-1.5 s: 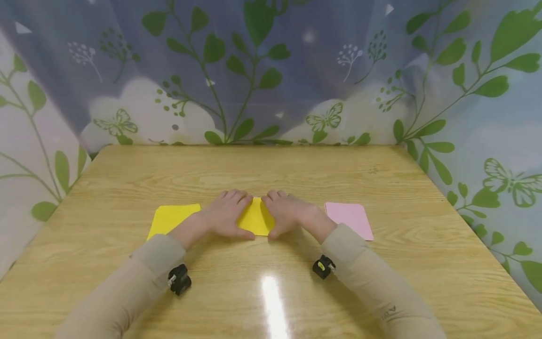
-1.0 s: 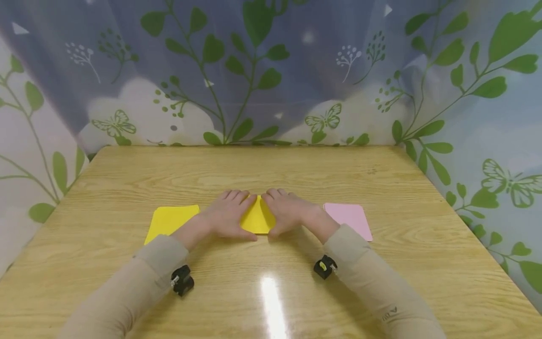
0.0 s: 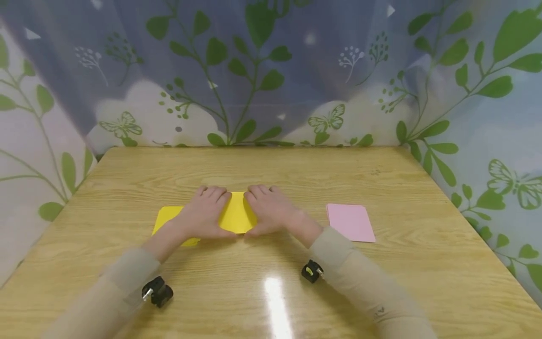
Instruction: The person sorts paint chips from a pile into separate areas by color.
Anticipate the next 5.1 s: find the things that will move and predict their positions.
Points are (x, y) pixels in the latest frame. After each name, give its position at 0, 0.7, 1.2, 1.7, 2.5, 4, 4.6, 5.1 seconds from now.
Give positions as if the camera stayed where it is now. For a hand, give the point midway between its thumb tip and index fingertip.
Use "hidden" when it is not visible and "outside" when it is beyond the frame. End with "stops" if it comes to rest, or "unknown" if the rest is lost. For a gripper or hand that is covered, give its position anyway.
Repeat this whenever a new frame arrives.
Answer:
yellow paint chip: (238, 212) (196, 214) (176, 218) (171, 225) (172, 227) (175, 223) stops
left hand: (236, 212) (197, 215) (178, 217) (177, 223) (177, 224) (217, 211) (238, 216) (238, 216)
right hand: (247, 212) (215, 213) (196, 218) (192, 224) (192, 225) (247, 210) (255, 214) (254, 216)

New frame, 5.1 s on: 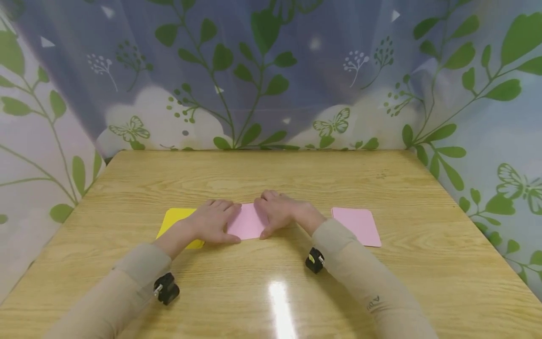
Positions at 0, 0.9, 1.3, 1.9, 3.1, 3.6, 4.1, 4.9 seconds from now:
pink paint chip: (247, 220) (247, 219) (247, 219) (247, 220) (246, 222) (246, 220) (246, 215) (264, 214)
left hand: (243, 219) (245, 218) (245, 218) (244, 220) (244, 223) (246, 221) (246, 215) (260, 214)
right hand: (259, 219) (262, 220) (262, 219) (259, 219) (255, 222) (256, 221) (255, 214) (274, 212)

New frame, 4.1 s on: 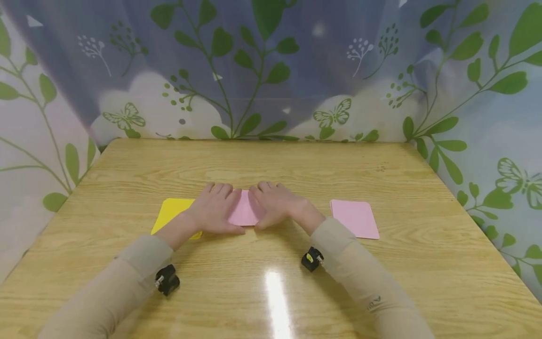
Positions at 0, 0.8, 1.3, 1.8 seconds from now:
pink paint chip: (245, 207) (263, 206) (286, 205) (316, 204)
left hand: (245, 208) (259, 206) (280, 206) (308, 204)
right hand: (254, 206) (273, 205) (295, 206) (321, 205)

